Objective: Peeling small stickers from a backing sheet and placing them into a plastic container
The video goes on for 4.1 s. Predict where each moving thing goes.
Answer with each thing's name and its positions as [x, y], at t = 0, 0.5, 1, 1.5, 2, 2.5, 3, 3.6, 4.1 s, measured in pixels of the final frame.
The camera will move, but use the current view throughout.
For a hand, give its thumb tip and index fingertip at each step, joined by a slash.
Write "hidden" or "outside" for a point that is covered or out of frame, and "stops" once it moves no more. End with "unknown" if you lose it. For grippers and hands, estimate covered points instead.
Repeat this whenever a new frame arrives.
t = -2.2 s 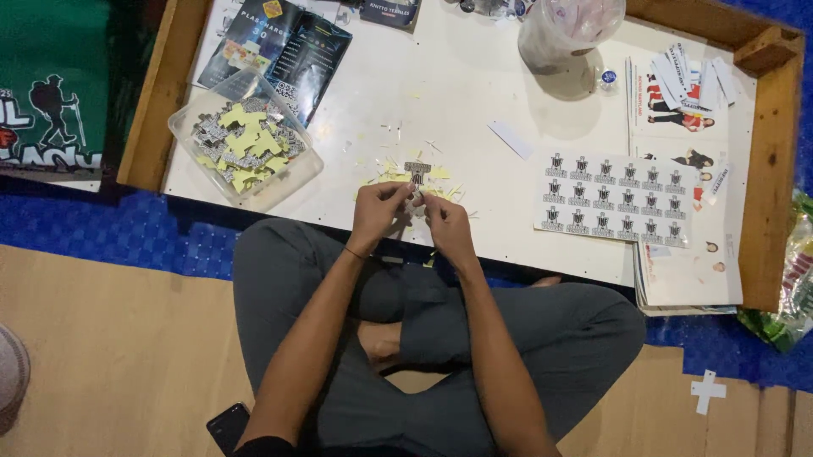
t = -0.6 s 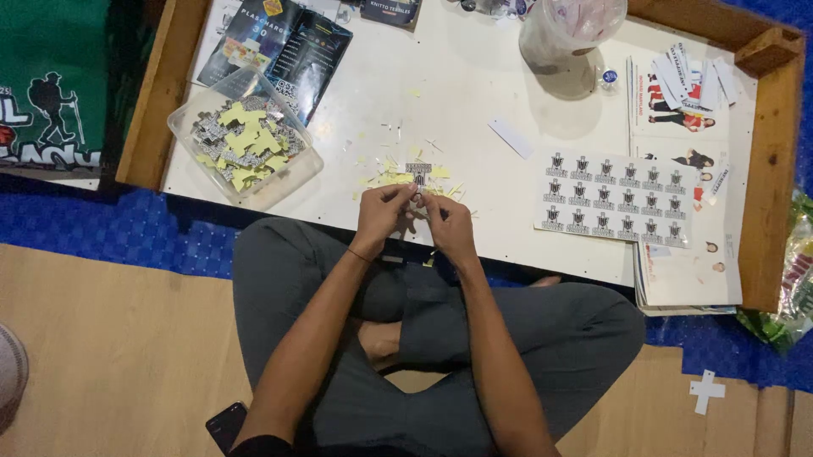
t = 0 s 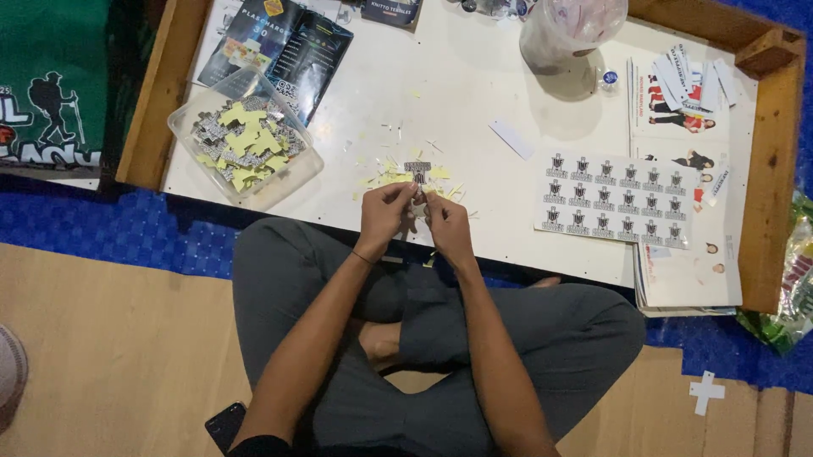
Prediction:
small black-and-white logo sticker: [417, 170] [418, 171] [418, 173] [418, 174] [411, 165] [406, 161] [420, 187] [422, 184] [413, 173]
small black snips: hidden hidden hidden hidden [441, 194] [451, 195] [456, 201] [454, 201] [443, 195]
left hand: [415, 184]/[416, 187] [415, 183]/[416, 185] [414, 186]/[418, 191] [416, 186]/[420, 195] [404, 179]/[400, 169] [399, 175]/[394, 167] [404, 183]/[411, 177] [427, 193]/[426, 190] [410, 180]/[408, 179]
right hand: [432, 192]/[429, 222] [430, 192]/[427, 224] [423, 196]/[418, 202] [421, 198]/[421, 198] [451, 190]/[437, 187] [445, 191]/[446, 177] [434, 190]/[439, 186] [431, 190]/[435, 193] [436, 189]/[418, 184]

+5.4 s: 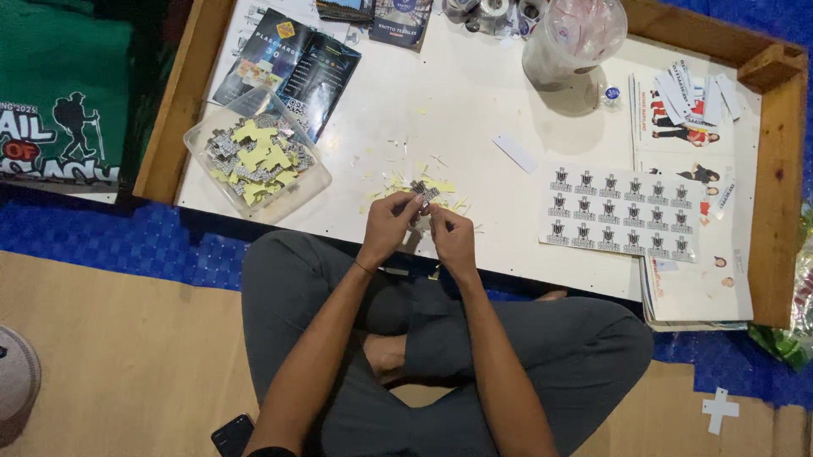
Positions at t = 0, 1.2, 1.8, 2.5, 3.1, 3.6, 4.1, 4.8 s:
small black snips: [429, 209] [428, 211] [457, 211] [432, 213] [434, 214] [434, 215] [435, 213] [439, 210]
right hand: [432, 201]/[432, 237] [431, 204]/[421, 227] [442, 200]/[441, 215] [439, 206]/[423, 218] [437, 205]/[423, 219] [438, 205]/[426, 221] [442, 203]/[424, 215] [447, 201]/[429, 213]

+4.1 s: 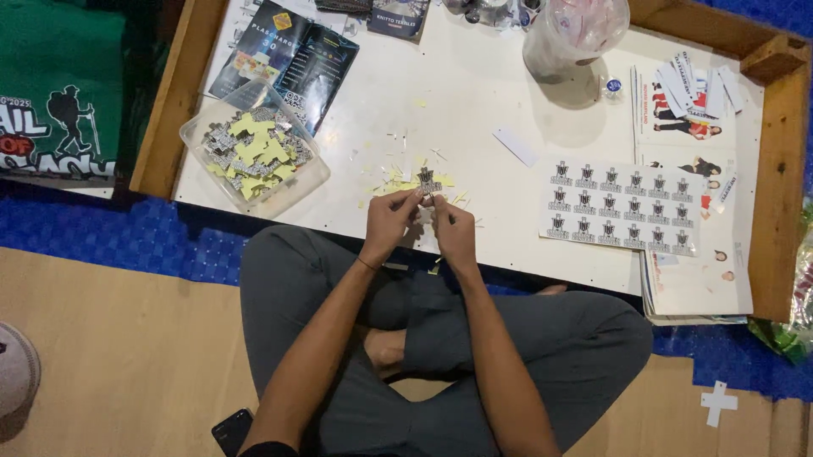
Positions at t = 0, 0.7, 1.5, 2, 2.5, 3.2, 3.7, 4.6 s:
right hand: [440, 197]/[422, 209] [445, 194]/[427, 206] [442, 199]/[426, 214] [442, 197]/[431, 227] [451, 192]/[429, 210] [459, 192]/[435, 205] [439, 195]/[425, 214] [440, 197]/[427, 221]

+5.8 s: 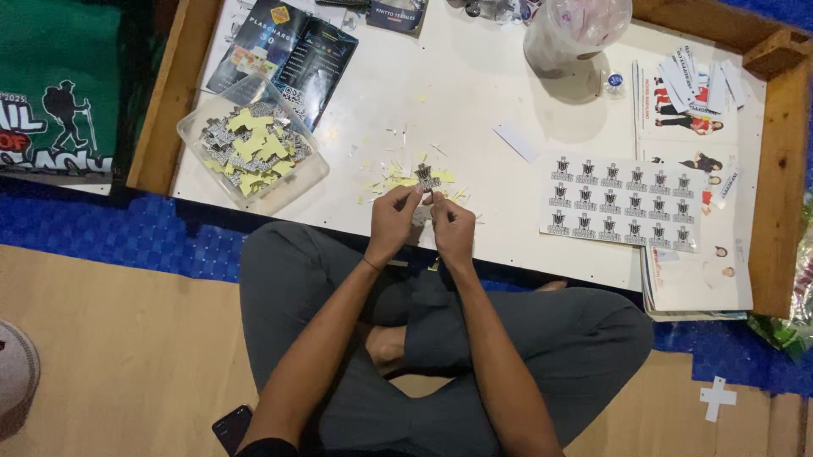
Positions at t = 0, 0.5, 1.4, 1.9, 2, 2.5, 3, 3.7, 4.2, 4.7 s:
right hand: [438, 193]/[422, 208] [438, 193]/[423, 209] [437, 194]/[424, 209] [437, 193]/[424, 208] [438, 195]/[424, 209] [439, 195]/[422, 209] [439, 194]/[436, 197] [443, 191]/[419, 200] [433, 195]/[422, 213] [434, 193]/[423, 210]

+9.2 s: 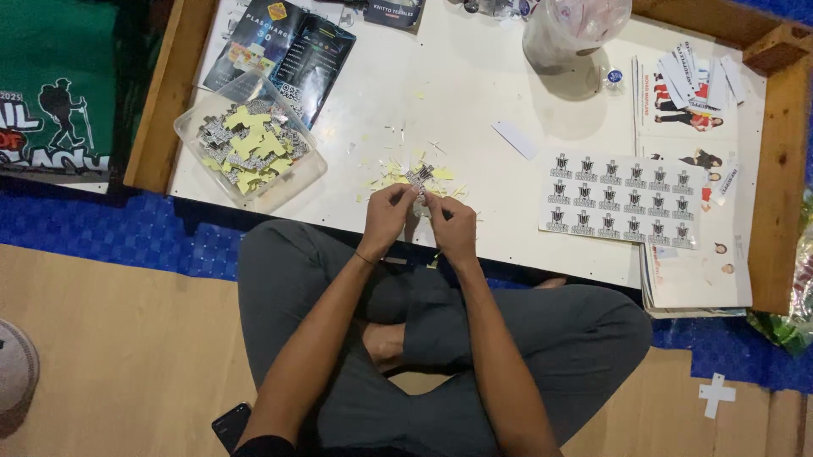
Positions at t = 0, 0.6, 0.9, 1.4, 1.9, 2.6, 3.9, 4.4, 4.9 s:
small black-and-white logo sticker: [420, 176] [416, 172] [421, 174] [419, 172] [388, 149] hidden hidden hidden hidden
small black snips: hidden [430, 203] [429, 204] [429, 204] [436, 199] [496, 205] [589, 203] [574, 209] hidden
white sheet of logo stickers: [620, 199] [620, 199] [620, 199] [620, 199] [620, 199] [620, 199] [659, 201] [646, 140] [441, 78]
left hand: [415, 189]/[419, 194] [411, 184]/[419, 190] [418, 187]/[422, 190] [419, 184]/[420, 186] [382, 163]/[381, 160] [348, 119]/[348, 105] [404, 178]/[412, 170] [425, 188]/[431, 179] [426, 196]/[432, 205]
right hand: [428, 192]/[423, 205] [434, 192]/[421, 203] [436, 190]/[426, 222] [439, 192]/[425, 215] [445, 186]/[425, 204] [491, 190]/[477, 192] [591, 196]/[592, 189] [588, 189]/[588, 168] [454, 202]/[444, 185]

